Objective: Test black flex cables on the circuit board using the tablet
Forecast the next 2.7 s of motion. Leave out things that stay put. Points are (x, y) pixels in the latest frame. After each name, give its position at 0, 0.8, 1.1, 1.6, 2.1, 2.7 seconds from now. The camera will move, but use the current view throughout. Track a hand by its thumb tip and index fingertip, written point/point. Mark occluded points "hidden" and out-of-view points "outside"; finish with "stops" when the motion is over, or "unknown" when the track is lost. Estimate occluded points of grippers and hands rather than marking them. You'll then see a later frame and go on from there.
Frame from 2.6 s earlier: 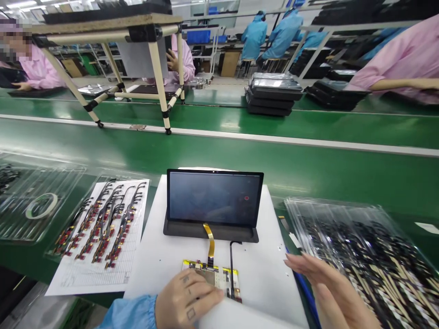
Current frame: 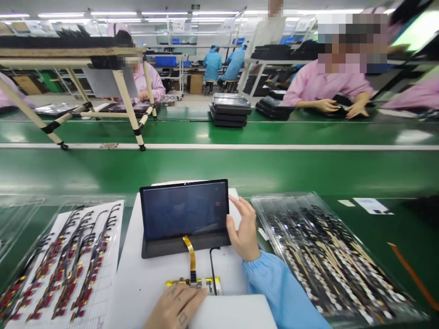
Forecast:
black flex cable: (212, 269) (211, 268) (212, 269) (214, 272) (214, 272) (218, 280)
left hand: (194, 320)/(208, 287) outside/(202, 293) outside/(201, 293) (195, 323)/(208, 296) (204, 322)/(213, 314) (223, 258)/(226, 263)
right hand: (231, 215)/(234, 198) (228, 246)/(225, 249) (224, 246)/(220, 251) (234, 258)/(228, 263) (232, 255)/(230, 245) (241, 262)/(235, 260)

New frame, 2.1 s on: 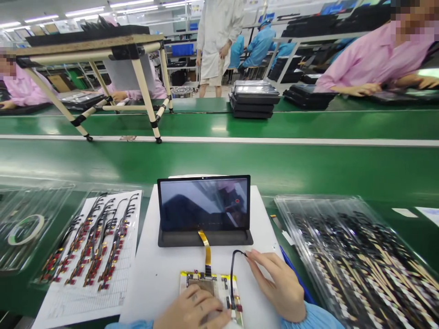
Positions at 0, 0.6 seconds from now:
black flex cable: (232, 271) (239, 281)
left hand: (220, 319)/(229, 313) (242, 258)/(245, 264)
right hand: (253, 257)/(253, 247) (264, 265)/(258, 263)

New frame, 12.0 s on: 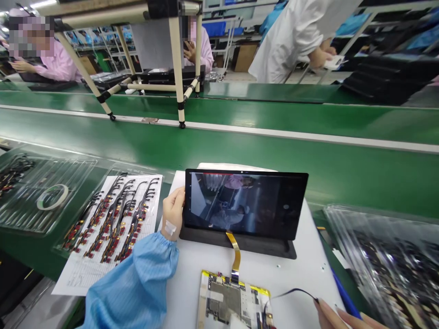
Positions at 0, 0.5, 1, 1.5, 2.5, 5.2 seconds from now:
black flex cable: hidden hidden hidden (294, 303) (285, 292) (283, 294)
left hand: (184, 189)/(190, 186) (180, 182)/(184, 178) (184, 186)/(188, 185) (185, 191)/(189, 191) stops

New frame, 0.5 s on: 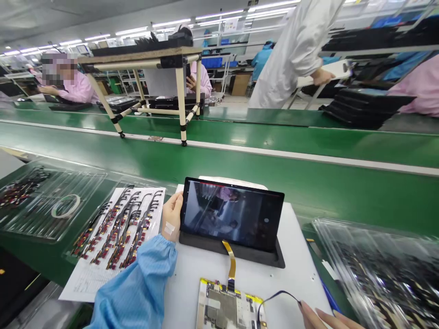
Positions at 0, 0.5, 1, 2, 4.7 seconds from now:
left hand: (183, 193)/(186, 190) (186, 197)/(189, 197) (187, 201)/(190, 202) stops

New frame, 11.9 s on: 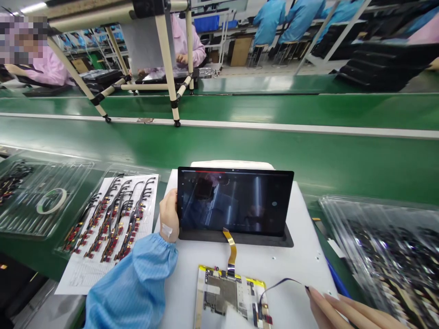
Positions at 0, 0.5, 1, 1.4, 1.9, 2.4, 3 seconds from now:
black flex cable: hidden hidden (273, 283) (278, 281) (283, 285) (284, 285) (280, 283)
left hand: (174, 190)/(184, 195) (174, 190)/(181, 195) (173, 190)/(170, 180) (228, 248)/(232, 231) (243, 259)/(247, 232) (241, 261)/(241, 236) (240, 259)/(243, 228)

